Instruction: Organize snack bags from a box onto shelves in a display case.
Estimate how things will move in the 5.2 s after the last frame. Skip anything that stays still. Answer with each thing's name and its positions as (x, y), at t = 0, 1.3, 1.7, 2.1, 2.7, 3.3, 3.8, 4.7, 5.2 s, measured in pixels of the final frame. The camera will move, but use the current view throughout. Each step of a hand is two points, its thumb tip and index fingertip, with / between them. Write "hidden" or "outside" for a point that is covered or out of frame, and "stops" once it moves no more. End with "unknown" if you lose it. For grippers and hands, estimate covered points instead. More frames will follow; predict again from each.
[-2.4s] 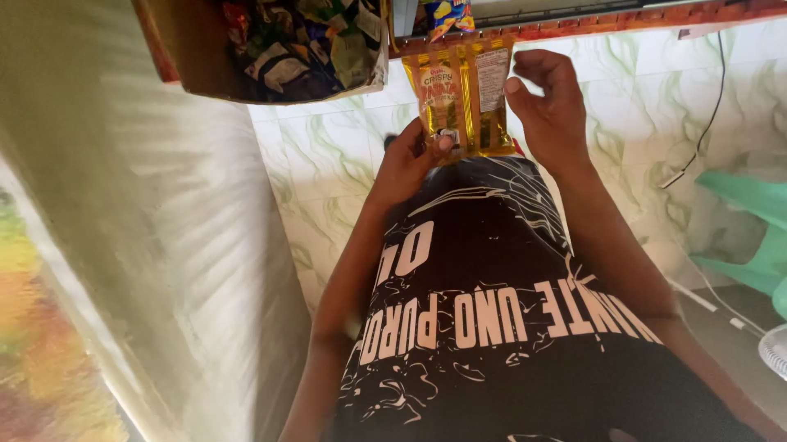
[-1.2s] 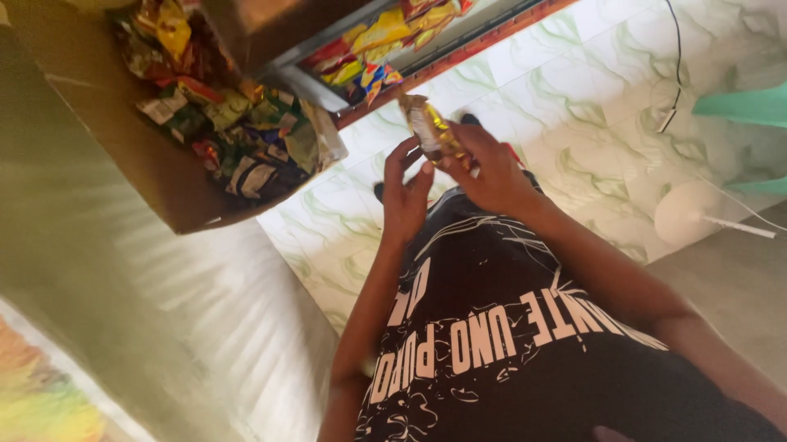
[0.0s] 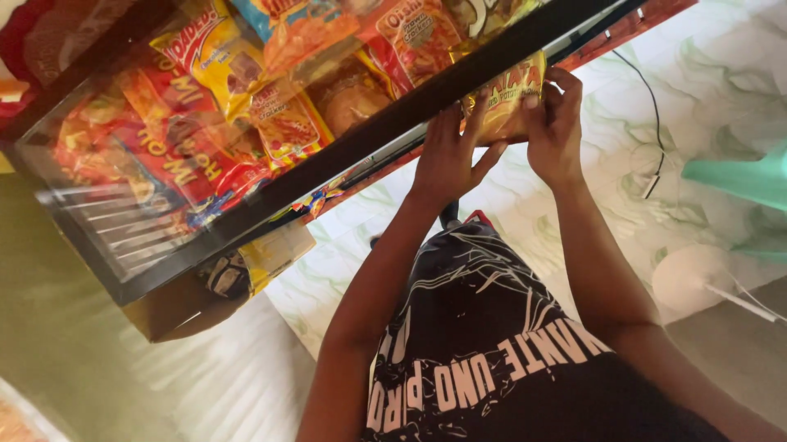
gold snack bag: (507, 98) outside outside outside outside hidden hidden hidden hidden
light green Tater Thins bag: hidden hidden hidden hidden hidden hidden (262, 272) (272, 244) (273, 310)
left hand: (505, 146)/(482, 91) (484, 8)/outside (478, 4)/outside (468, 17)/outside (449, 173)/(424, 153) (321, 325)/(314, 316) (257, 281)/(241, 275) (294, 264)/(297, 257) (236, 324)/(247, 313)
right hand: (533, 96)/(547, 72) outside outside outside (460, 208)/(456, 189) (399, 295)/(391, 283) (276, 273)/(272, 261) (287, 251)/(280, 236) (300, 317)/(300, 306)

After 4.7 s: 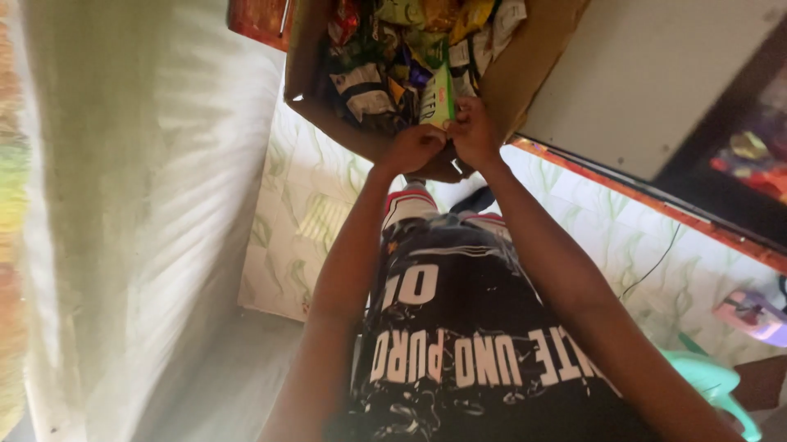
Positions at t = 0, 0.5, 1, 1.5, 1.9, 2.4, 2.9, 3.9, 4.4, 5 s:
light green Tater Thins bag: (438, 98) (439, 186) (473, 266) (501, 300) (509, 279) (532, 347) (523, 321) (502, 342) (487, 321) (497, 309)
left hand: (442, 143)/(444, 137) (385, 162)/(393, 157) (416, 238)/(423, 240) (444, 269)/(448, 272) (459, 284)/(470, 277) (514, 351)/(511, 303) (493, 307)/(502, 285) (511, 295)/(494, 281) (469, 260)/(483, 251) (435, 249)/(443, 202)
right hand: (447, 122)/(457, 101) (468, 221)/(470, 208) (520, 298)/(526, 299) (570, 284)/(563, 287) (567, 288)/(552, 292) (555, 330)/(551, 322) (611, 333)/(606, 300) (542, 341)/(543, 330) (519, 347)/(516, 321) (514, 356)/(511, 325)

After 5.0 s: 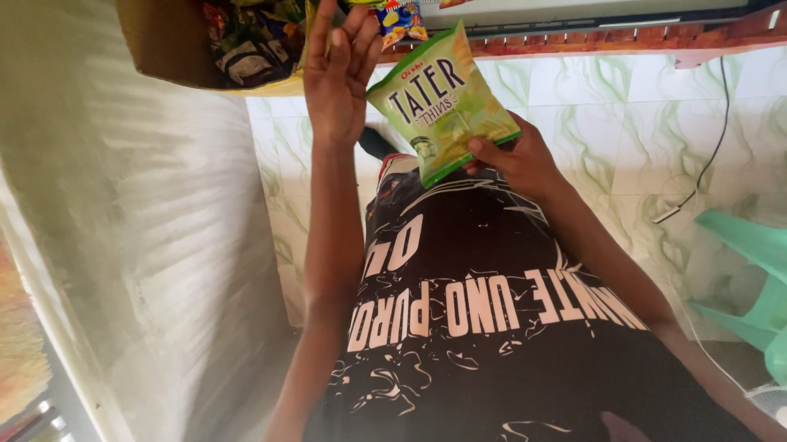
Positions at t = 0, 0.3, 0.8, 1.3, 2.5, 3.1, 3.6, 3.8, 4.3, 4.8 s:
light green Tater Thins bag: (443, 106) (467, 110) (451, 94) (453, 84) (432, 98) (430, 104) (402, 102) (419, 109) (409, 113) (406, 121)
left hand: (336, 39)/(331, 0) (390, 65)/(386, 48) (396, 63)/(405, 55) (389, 64)/(397, 51) (383, 75)/(391, 61) (374, 66)/(382, 70) (336, 63)/(347, 74) (358, 67)/(365, 81) (355, 84)/(366, 84) (352, 72)/(360, 73)
right hand: (474, 141)/(471, 125) (483, 137)/(480, 113) (473, 139)/(469, 127) (486, 120)/(497, 110) (483, 109)/(490, 97) (485, 110)/(488, 99) (457, 153)/(466, 145) (440, 160)/(437, 144) (435, 141)/(451, 117) (434, 125)/(447, 127)

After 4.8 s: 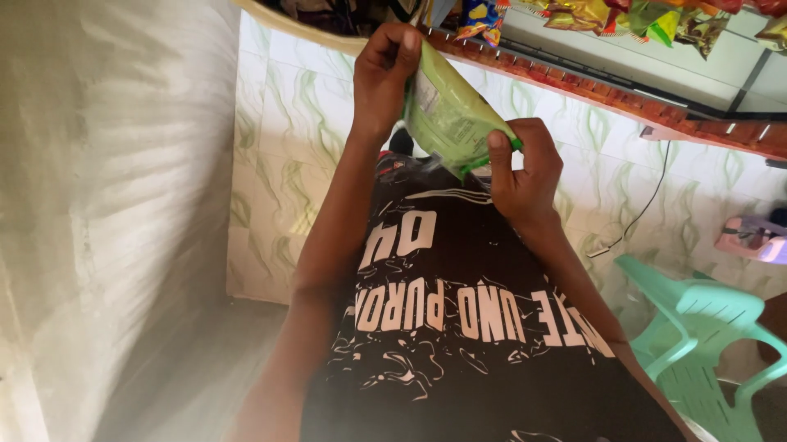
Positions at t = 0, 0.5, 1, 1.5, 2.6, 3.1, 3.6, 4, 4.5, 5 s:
light green Tater Thins bag: (450, 113) (498, 106) (583, 101) (728, 128) outside outside outside outside hidden hidden
left hand: (413, 38)/(418, 43) (465, 57)/(480, 44) (570, 45)/(582, 44) (785, 113)/(770, 72) outside outside (783, 132)/outside (607, 123)/(632, 105) (468, 39)/(471, 14) outside
right hand: (493, 132)/(500, 137) (481, 186)/(466, 170) (623, 147)/(636, 138) (765, 157)/(781, 145) outside outside outside (722, 117)/(724, 110) (519, 71)/(513, 69) outside

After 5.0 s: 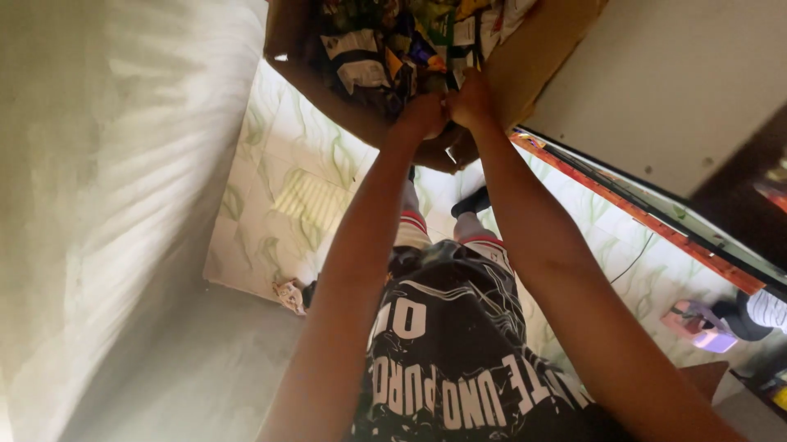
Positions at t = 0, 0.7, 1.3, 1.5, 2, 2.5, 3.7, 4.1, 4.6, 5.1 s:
dark green Piattos bag: hidden (455, 108) (484, 253) (498, 274) (554, 308) (564, 296) (527, 353) (538, 346) (576, 357) (564, 325)
left hand: (448, 109)/(448, 96) (433, 144)/(443, 104) (467, 245)/(461, 238) (506, 252)/(497, 242) (558, 289)/(569, 256) (545, 272)/(548, 266) (574, 320)/(559, 306) (551, 304)/(542, 293) (514, 289)/(541, 266) (519, 311)/(527, 263)
right hand: (450, 87)/(461, 62) (459, 120)/(454, 113) (525, 263)/(541, 241) (532, 293)/(528, 292) (550, 333)/(542, 306) (531, 343)/(511, 333) (546, 390)/(545, 366) (564, 375)/(565, 352) (576, 401)/(579, 415) (608, 375)/(619, 350)

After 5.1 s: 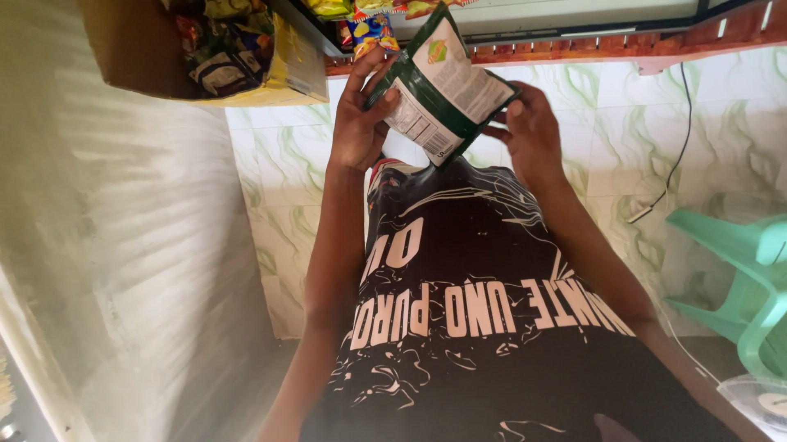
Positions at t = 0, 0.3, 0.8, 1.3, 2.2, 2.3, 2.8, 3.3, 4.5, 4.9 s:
dark green Piattos bag: (443, 88) (430, 116) (425, 123) (441, 88) (419, 121) (419, 125) (420, 133) (439, 159) (782, 23) outside
left hand: (394, 95)/(378, 52) (401, 78)/(399, 50) (398, 65)/(398, 73) (388, 72)/(406, 66) (411, 75)/(403, 59) (406, 69)/(401, 64) (405, 66)/(406, 68) (452, 94)/(446, 98) (750, 52)/outside outside
right hand: (510, 110)/(516, 86) (486, 124)/(491, 111) (477, 133)/(473, 125) (442, 167)/(430, 155) (470, 141)/(462, 131) (471, 143)/(461, 140) (471, 157)/(460, 153) (463, 195)/(457, 190) outside outside

